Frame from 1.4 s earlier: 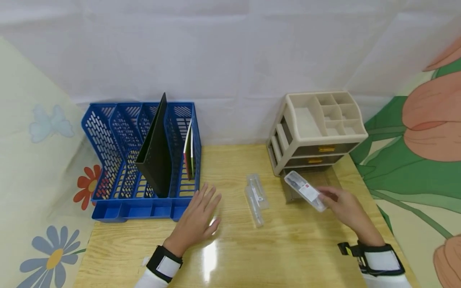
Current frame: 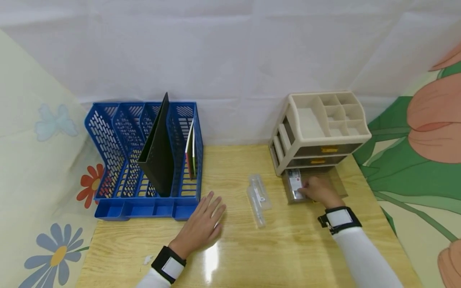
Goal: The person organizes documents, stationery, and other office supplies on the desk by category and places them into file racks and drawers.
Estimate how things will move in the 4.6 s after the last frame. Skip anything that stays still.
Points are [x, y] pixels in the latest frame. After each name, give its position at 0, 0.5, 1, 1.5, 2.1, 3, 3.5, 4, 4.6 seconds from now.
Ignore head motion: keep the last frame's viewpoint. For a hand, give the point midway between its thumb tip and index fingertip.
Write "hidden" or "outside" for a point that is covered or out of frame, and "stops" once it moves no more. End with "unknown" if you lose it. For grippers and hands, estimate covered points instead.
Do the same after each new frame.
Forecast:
clear plastic stationery case: [257, 208] [257, 208] [257, 208] [255, 205] [244, 195] [246, 196] [263, 192] [289, 189] [311, 185]
left hand: [232, 216] [233, 212] [239, 201] [243, 193] [245, 185] [246, 183] [242, 184] [236, 191] [234, 203]
right hand: [310, 192] [310, 187] [279, 196] [268, 210] [260, 204] [260, 204] [278, 203] [302, 202] [325, 191]

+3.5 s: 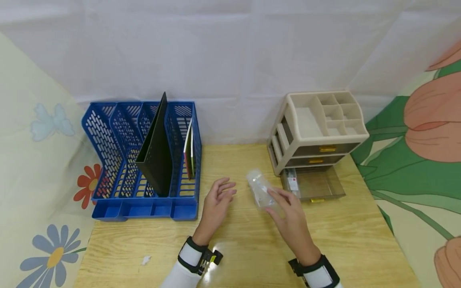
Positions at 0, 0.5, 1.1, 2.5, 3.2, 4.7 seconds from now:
clear plastic stationery case: [262, 192] [287, 188] [309, 184] [304, 183] stops
left hand: [240, 184] [234, 191] [232, 203] [232, 211] [233, 205] [236, 186]
right hand: [277, 202] [301, 201] [323, 191] [315, 182] [311, 186] [270, 199]

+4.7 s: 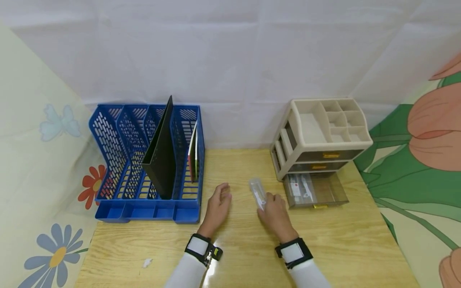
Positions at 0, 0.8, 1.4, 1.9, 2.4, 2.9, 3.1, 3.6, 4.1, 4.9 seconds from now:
clear plastic stationery case: [260, 196] [245, 199] [252, 196] [281, 189] [304, 190] [319, 188] [323, 186] [319, 186] stops
left hand: [239, 190] [242, 186] [245, 185] [244, 189] [242, 200] [241, 210] [240, 215] [238, 218] [237, 216] [236, 209]
right hand: [273, 203] [258, 206] [267, 205] [297, 199] [322, 199] [337, 195] [339, 192] [332, 189] [330, 191] [340, 209]

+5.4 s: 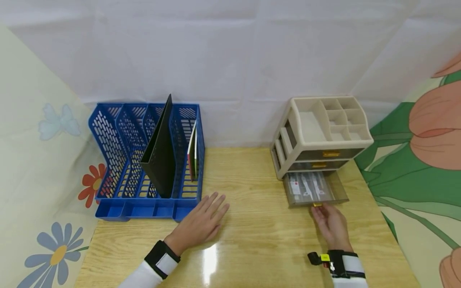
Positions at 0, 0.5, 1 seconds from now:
right hand: [333, 201] [331, 189] unknown

